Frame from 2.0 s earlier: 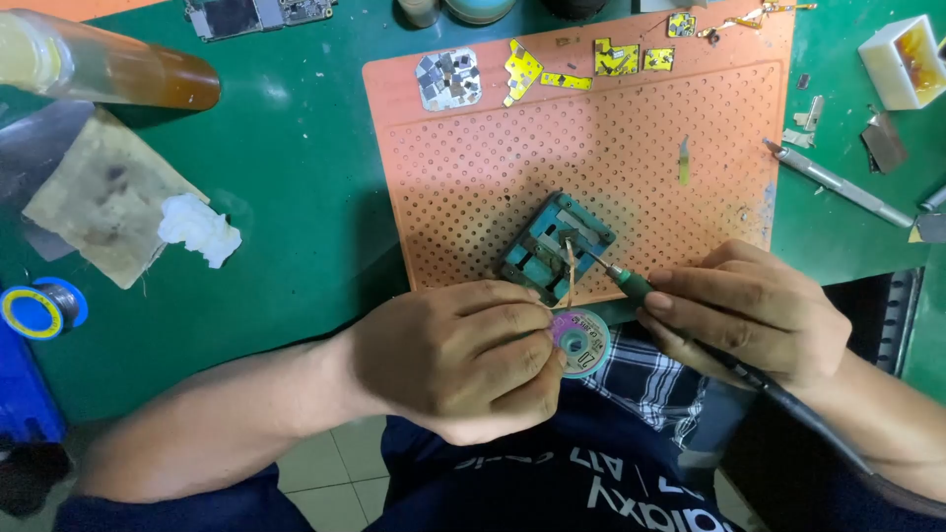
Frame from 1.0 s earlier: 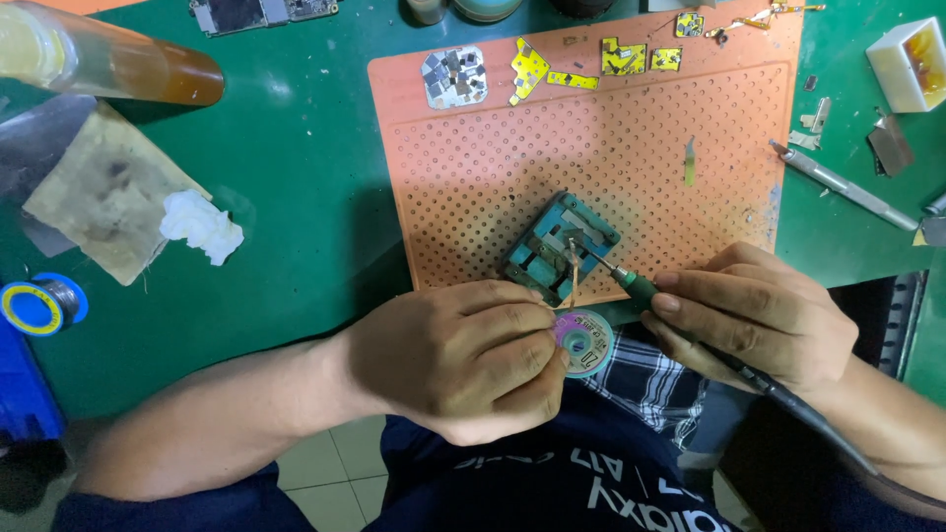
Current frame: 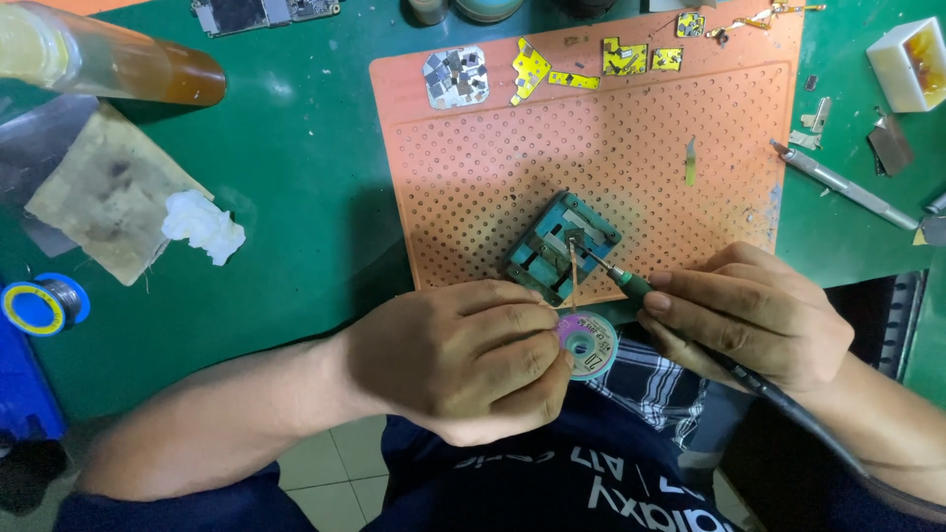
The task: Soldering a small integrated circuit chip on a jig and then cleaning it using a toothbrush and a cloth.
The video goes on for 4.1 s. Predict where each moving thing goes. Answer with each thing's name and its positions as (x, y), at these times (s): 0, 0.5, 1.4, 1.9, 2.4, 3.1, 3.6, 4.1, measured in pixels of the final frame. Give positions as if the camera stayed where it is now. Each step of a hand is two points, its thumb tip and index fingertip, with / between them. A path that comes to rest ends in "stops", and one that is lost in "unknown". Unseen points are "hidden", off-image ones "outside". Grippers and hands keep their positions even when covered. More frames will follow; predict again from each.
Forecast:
desoldering wick spool: (582, 344) (583, 339) (583, 336) (588, 336) (590, 335) stops
left hand: (565, 361)/(551, 364) (575, 363)/(571, 362) (575, 359)/(570, 356) (579, 362)/(577, 356) (579, 365)/(574, 355) (581, 362)/(583, 354) stops
right hand: (640, 313)/(646, 306) (636, 321)/(642, 303) (633, 315)/(642, 294) (641, 313)/(650, 296) (645, 315)/(657, 295) (652, 310)/(666, 292) (652, 313)/(666, 292) (644, 313)/(659, 297)

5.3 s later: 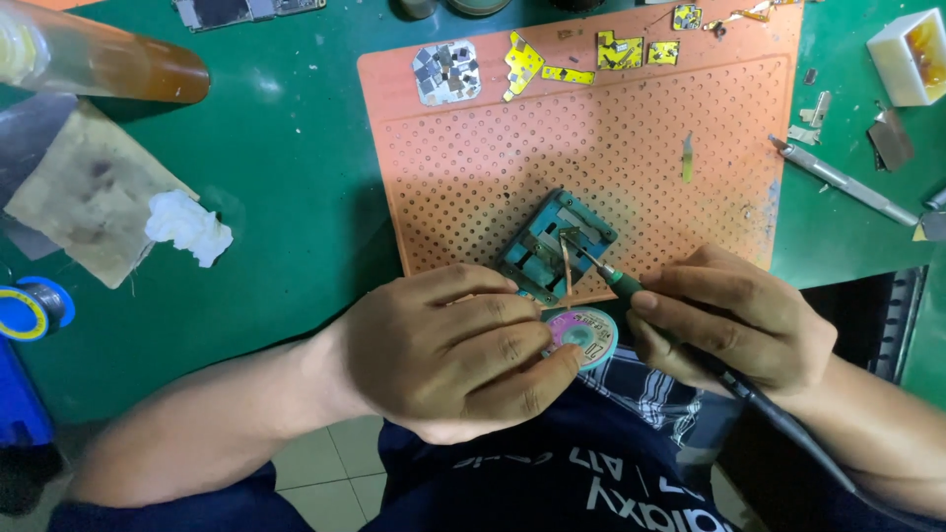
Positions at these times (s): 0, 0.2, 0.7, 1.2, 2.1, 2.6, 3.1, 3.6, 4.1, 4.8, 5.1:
green-handled soldering iron: (664, 321) (666, 323) (668, 320) (671, 319) (674, 316) (701, 240) (652, 219) (758, 312) (684, 328) (675, 337) (668, 341)
desoldering wick spool: (579, 338) (579, 342) (577, 337) (582, 335) (583, 330) (537, 304) (484, 381) (563, 374) (567, 356) stops
teal chip holder jig: (559, 245) (559, 245) (559, 245) (559, 245) (559, 245) (559, 245) (564, 259) (572, 228) stops
left hand: (571, 370)/(573, 362) (567, 369)/(567, 362) (570, 363)/(569, 357) (561, 363)/(574, 357) (568, 354)/(574, 350) (522, 352)/(500, 316) (465, 426)/(439, 387) (548, 420)/(541, 398) (555, 384)/(547, 380) (556, 368)/(545, 376) (553, 370)/(543, 374)
right hand: (628, 314)/(645, 301) (632, 318)/(644, 304) (634, 313)/(647, 299) (641, 311)/(656, 295) (643, 313)/(656, 295) (662, 267)/(652, 260) (568, 307)/(611, 241) (656, 365)/(731, 329) (677, 352)/(683, 308) (643, 340)/(647, 317) (638, 338)/(637, 319)

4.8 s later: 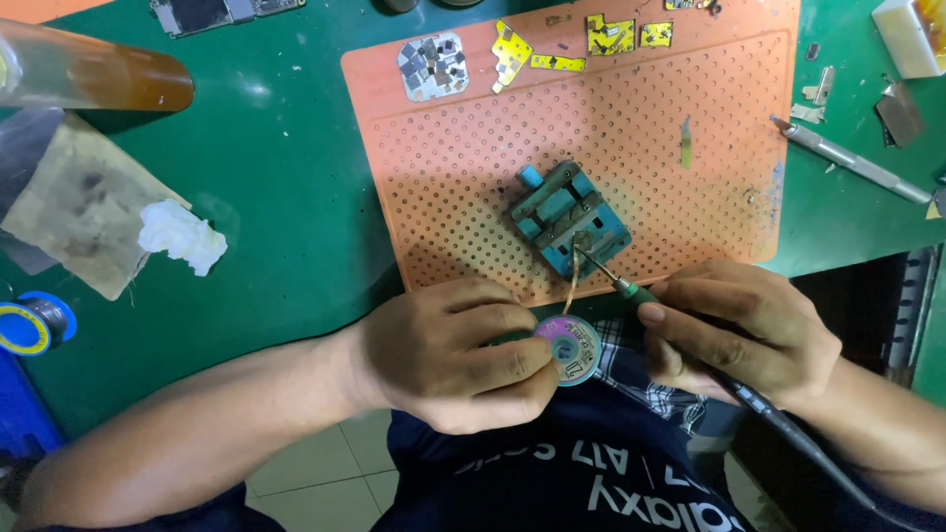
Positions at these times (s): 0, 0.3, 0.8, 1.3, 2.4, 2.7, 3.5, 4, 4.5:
left hand: (553, 364)/(543, 372) (551, 366)/(541, 370) (545, 390)/(549, 381) (544, 390)/(550, 381) (551, 363)/(545, 365) (549, 368)/(547, 367) (549, 370)/(551, 369) (559, 366)/(562, 367) (561, 367)/(560, 364)

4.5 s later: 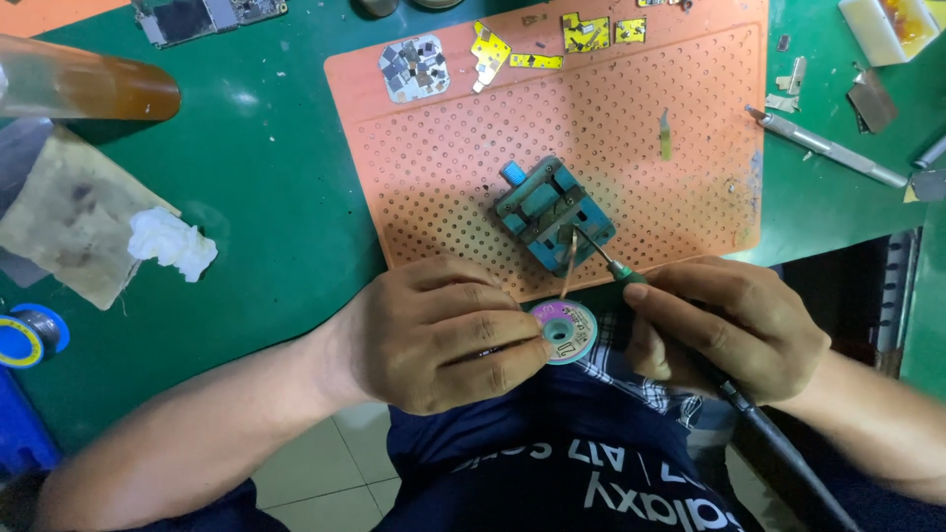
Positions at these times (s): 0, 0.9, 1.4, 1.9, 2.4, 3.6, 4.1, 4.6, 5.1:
green-handled soldering iron: (665, 316) (663, 331) (657, 331) (653, 334) (652, 334) (660, 319) (673, 322) stops
right hand: (637, 326)/(634, 293) (632, 329)/(627, 307) (626, 333)/(618, 308) (625, 332)/(618, 312) (624, 336)/(615, 313) (630, 322)/(626, 293) (643, 330)/(643, 292) (642, 320)/(637, 290) (645, 325)/(641, 297)

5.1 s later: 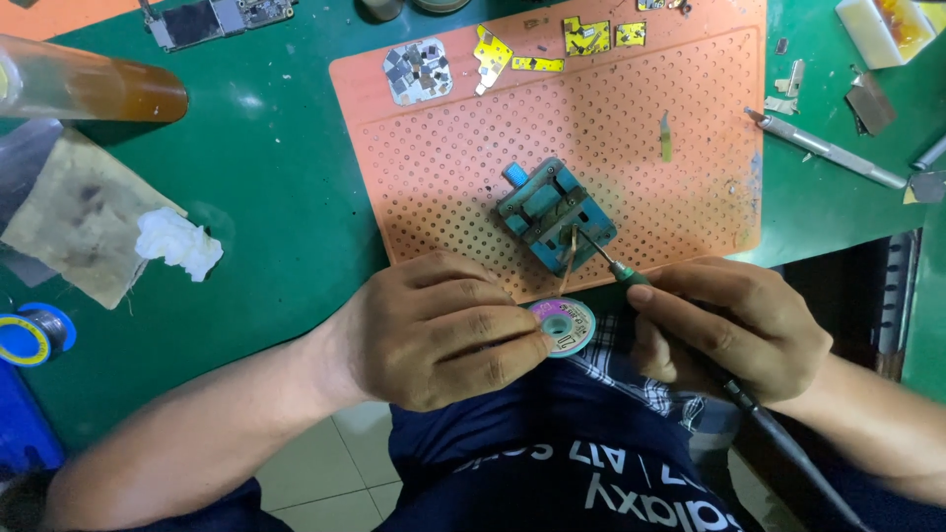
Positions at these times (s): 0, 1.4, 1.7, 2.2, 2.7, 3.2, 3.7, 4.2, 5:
green-handled soldering iron: (668, 319) (710, 257) (710, 278) (711, 250) (669, 318) (665, 321) (662, 317) (666, 320) (657, 322)
right hand: (644, 323)/(640, 295) (680, 270)/(668, 239) (687, 280)/(676, 259) (686, 262)/(668, 228) (645, 323)/(634, 295) (642, 322)/(630, 301) (641, 316)/(629, 295) (641, 325)/(631, 298) (633, 326)/(618, 307)

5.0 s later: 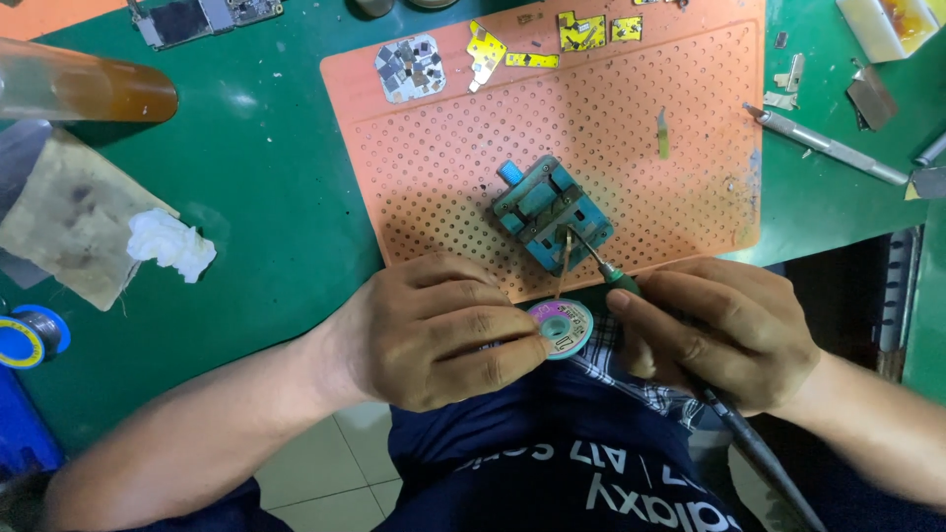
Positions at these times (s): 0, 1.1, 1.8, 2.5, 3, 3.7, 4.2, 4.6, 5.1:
green-handled soldering iron: (653, 321) (657, 325) (649, 329) (652, 338) (648, 259) (596, 231) (638, 216) (651, 213) (659, 324)
desoldering wick spool: (557, 328) (561, 329) (555, 332) (549, 342) (449, 316) (371, 283) (471, 296) (516, 345) (543, 340)
teal chip holder jig: (551, 214) (551, 214) (551, 214) (551, 214) (547, 229) (518, 262) (547, 231) (571, 238) (574, 227)
left hand: (548, 351)/(540, 346) (549, 350)/(546, 344) (544, 354)/(538, 348) (537, 365)/(534, 364) (444, 339)/(412, 328) (373, 297)/(321, 301) (451, 335)/(441, 311) (504, 377)/(490, 364) (536, 365)/(534, 364)
right hand: (629, 325)/(614, 306) (637, 328)/(620, 305) (633, 334)/(612, 312) (629, 339)/(615, 320) (542, 292)/(614, 246) (514, 315)/(564, 240) (547, 282)/(609, 226) (588, 276)/(625, 238) (644, 336)/(635, 303)

